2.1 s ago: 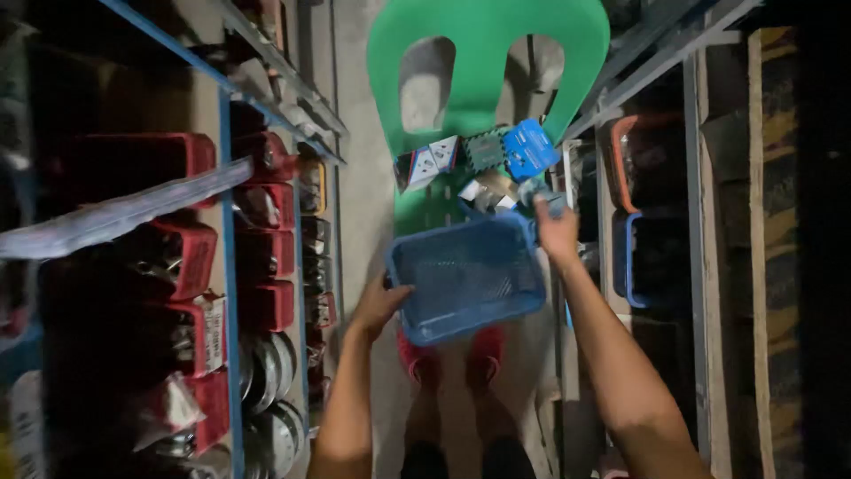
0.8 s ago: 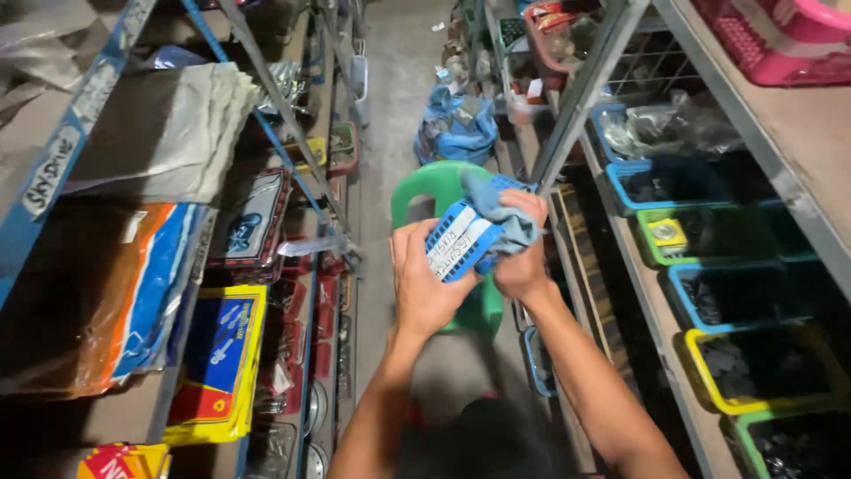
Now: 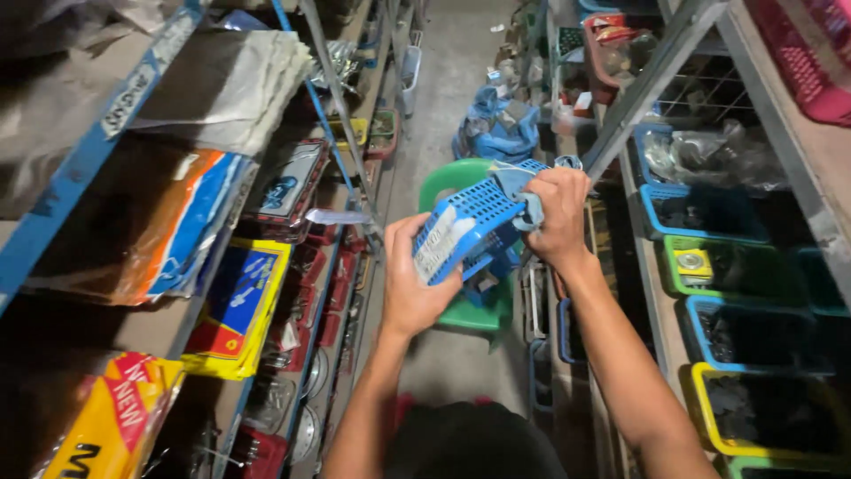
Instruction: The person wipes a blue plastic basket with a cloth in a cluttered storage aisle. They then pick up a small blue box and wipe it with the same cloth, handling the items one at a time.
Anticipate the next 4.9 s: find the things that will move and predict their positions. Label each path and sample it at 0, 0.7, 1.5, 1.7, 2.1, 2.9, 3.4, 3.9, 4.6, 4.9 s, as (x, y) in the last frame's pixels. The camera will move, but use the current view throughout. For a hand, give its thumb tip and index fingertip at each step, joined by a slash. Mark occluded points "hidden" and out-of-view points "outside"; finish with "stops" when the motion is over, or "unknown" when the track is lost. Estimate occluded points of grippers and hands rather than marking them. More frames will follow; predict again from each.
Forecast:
blue plastic mesh basket: (479, 229) (417, 209) (460, 189) (446, 197) (440, 208) (396, 209) (454, 215) (444, 223) (425, 253) (422, 249)
gray-blue cloth: (524, 189) (479, 202) (507, 207) (531, 188) (503, 159) (438, 207) (507, 201) (489, 218) (457, 147) (452, 184)
left hand: (458, 272)/(431, 215) (391, 223)/(394, 217) (442, 225)/(442, 227) (434, 233)/(426, 234) (430, 237)/(417, 236) (428, 210)/(424, 207) (434, 210)/(421, 208) (461, 229)/(448, 227) (406, 217)/(400, 215) (410, 223)/(401, 220)
right hand: (520, 201)/(522, 188) (494, 209)/(479, 196) (523, 223)/(511, 202) (544, 203)/(534, 189) (495, 179)/(501, 153) (446, 208)/(441, 189) (517, 210)/(513, 190) (497, 223)/(490, 205) (474, 162)/(464, 131) (458, 208)/(463, 148)

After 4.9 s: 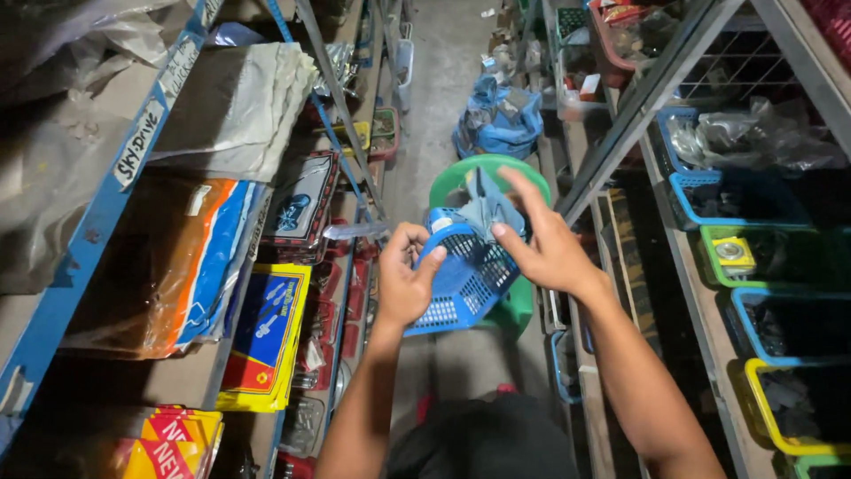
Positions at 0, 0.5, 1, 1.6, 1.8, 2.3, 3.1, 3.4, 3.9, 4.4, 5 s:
blue plastic mesh basket: (459, 273) (484, 279) (490, 294) (470, 271) (484, 285) (503, 276) (512, 281) (527, 287) (459, 278) (440, 269) (490, 268)
gray-blue cloth: (489, 208) (489, 237) (516, 249) (528, 187) (522, 201) (554, 194) (553, 238) (497, 253) (492, 235) (492, 235) (590, 215)
left hand: (444, 247)/(435, 245) (473, 256)/(461, 255) (480, 264)/(471, 260) (405, 242)/(395, 239) (426, 248)/(404, 211) (456, 250)/(443, 242) (466, 268)/(452, 280) (493, 270)/(479, 275) (407, 257)/(399, 262) (381, 244)/(371, 254) (412, 244)/(405, 256)
right hand: (496, 232)/(500, 170) (496, 249)/(493, 225) (510, 267)/(511, 240) (510, 198)/(524, 179) (507, 217)/(518, 195) (568, 195)/(555, 180) (554, 248)/(552, 231) (498, 259)/(496, 240) (486, 244)/(491, 225) (493, 252)/(491, 226) (588, 226)/(597, 215)

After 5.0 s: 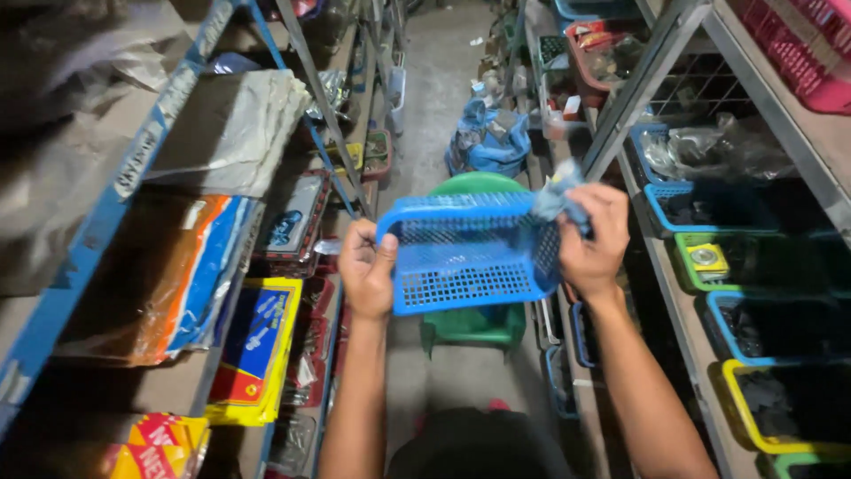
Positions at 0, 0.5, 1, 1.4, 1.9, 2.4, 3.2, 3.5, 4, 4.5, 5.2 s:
blue plastic mesh basket: (468, 253) (512, 237) (520, 232) (509, 220) (471, 224) (446, 236) (478, 239) (488, 242) (461, 221) (468, 206) (478, 210)
gray-blue cloth: (560, 196) (609, 183) (625, 165) (478, 191) (437, 193) (535, 172) (550, 202) (557, 192) (546, 220) (545, 241) (487, 241)
left hand: (392, 235)/(387, 247) (417, 234)/(419, 238) (437, 221)/(432, 246) (413, 217)/(415, 242) (376, 219)/(381, 242) (358, 223)/(353, 241) (441, 198)/(432, 188) (431, 201)/(426, 198) (394, 205)/(392, 210) (427, 287)/(410, 246) (441, 292)/(416, 250)
right hand: (559, 207)/(566, 195) (601, 188)/(603, 171) (615, 156)/(626, 149) (464, 214)/(467, 186) (426, 209)/(425, 188) (522, 176)/(529, 159) (548, 208)/(553, 201) (552, 201)/(556, 189) (527, 230)/(534, 207) (538, 232)/(534, 220) (493, 255)/(478, 237)

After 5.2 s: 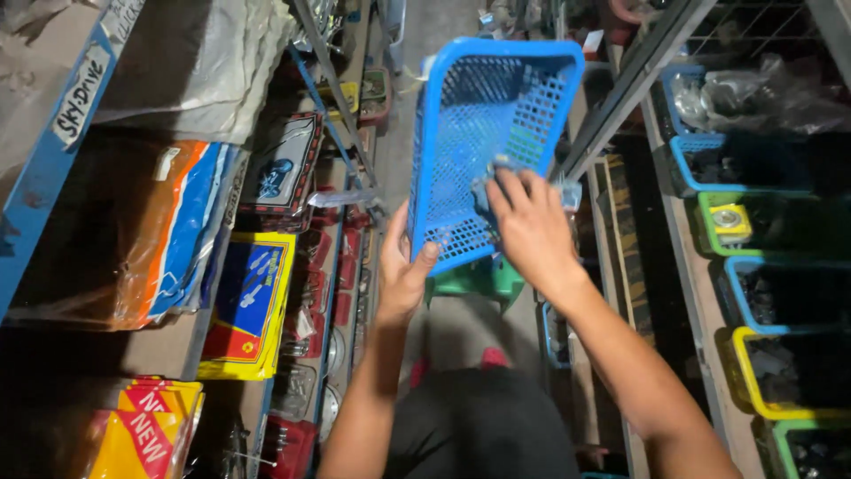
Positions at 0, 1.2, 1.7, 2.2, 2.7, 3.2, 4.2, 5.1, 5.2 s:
blue plastic mesh basket: (488, 153) (508, 157) (503, 158) (502, 180) (466, 180) (446, 159) (487, 200) (486, 184) (477, 178)
gray-blue cloth: (495, 189) (483, 211) (468, 255) (438, 128) (411, 195) (401, 216) hidden (430, 201) (428, 198)
left hand: (440, 243)/(417, 195) (433, 243)/(460, 216) (428, 240)/(445, 211) (412, 253)/(431, 219) (382, 246)/(414, 238) (374, 221)/(397, 202) (454, 267)/(440, 235) (424, 201)/(421, 178) (419, 198)/(415, 174)
right hand: (500, 205)/(486, 184) (501, 232)/(486, 208) (481, 265)/(465, 255) (441, 159)/(444, 123) (415, 171)/(408, 148) (410, 233)/(410, 232) (437, 189)/(445, 164) (434, 209)/(423, 197) (437, 212)/(421, 200)

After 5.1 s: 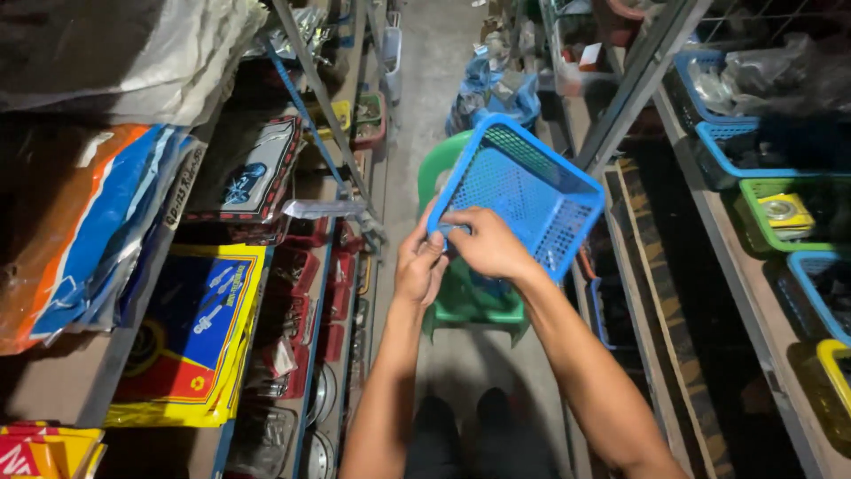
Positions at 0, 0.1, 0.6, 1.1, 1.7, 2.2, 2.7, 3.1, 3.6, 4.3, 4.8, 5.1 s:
blue plastic mesh basket: (519, 202) (507, 195) (526, 208) (546, 262) (535, 269) (519, 260) (520, 250) (503, 246) (515, 251) (505, 243) (523, 234) (518, 215)
gray-blue cloth: (447, 229) (444, 225) (464, 240) (482, 286) (478, 304) (464, 297) (460, 287) (470, 260) (448, 277) (446, 241) (424, 231) (418, 233)
left hand: (438, 230)/(431, 202) (431, 227)/(423, 198) (448, 248)/(438, 216) (480, 314)/(451, 249) (472, 321)/(458, 267) (454, 313)/(446, 269) (449, 297)/(448, 259) (424, 289)/(428, 247) (430, 281)/(424, 248) (419, 273)/(416, 235) (410, 278)/(409, 231) (413, 280)/(411, 215)
right hand: (454, 239)/(437, 225) (458, 242)/(434, 228) (465, 241)/(448, 229) (468, 294)/(466, 288) (464, 309)/(463, 314) (451, 300)/(448, 299) (449, 294)/(451, 286) (484, 252)/(488, 233) (448, 283)/(442, 278) (452, 228)/(447, 224) (425, 217)/(422, 205) (415, 223)/(409, 210)

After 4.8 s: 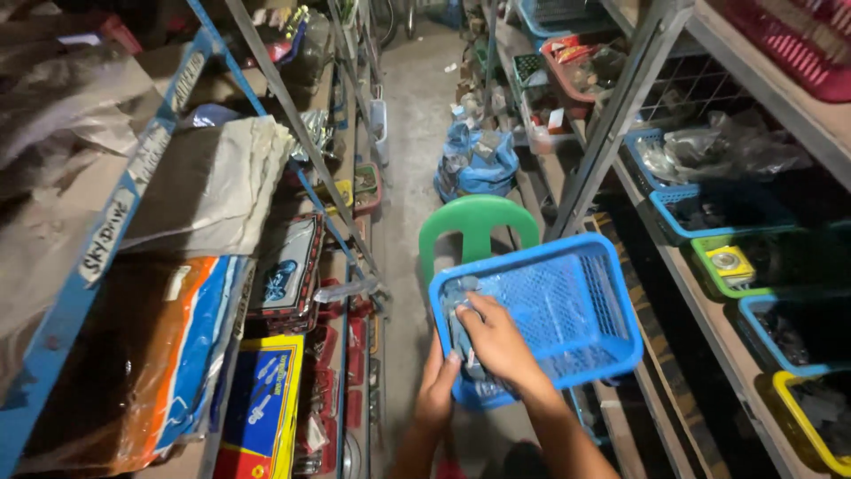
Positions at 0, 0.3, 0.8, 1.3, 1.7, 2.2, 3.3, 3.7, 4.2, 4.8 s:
blue plastic mesh basket: (535, 319) (531, 310) (555, 324) (589, 326) (559, 328) (536, 330) (554, 333) (506, 326) (511, 344) (513, 332)
gray-blue cloth: (461, 322) (463, 330) (494, 343) (524, 335) (506, 327) (490, 300) (501, 253) (556, 233) (517, 246) (559, 249)
left hand: (455, 359)/(449, 320) (460, 363)/(453, 314) (491, 374)/(474, 329) (521, 372)/(508, 331) (503, 364)/(490, 322) (472, 361)/(459, 318) (477, 323)/(462, 286) (435, 335)/(433, 310) (479, 302)/(477, 287) (447, 316)/(439, 309)
right hand: (463, 313)/(457, 300) (461, 324)/(454, 312) (484, 341)/(475, 330) (520, 336)/(505, 333) (503, 333)/(490, 329) (500, 337)/(480, 306) (530, 288)/(521, 258) (571, 264)/(573, 237) (553, 272)/(536, 234) (577, 282)/(571, 267)

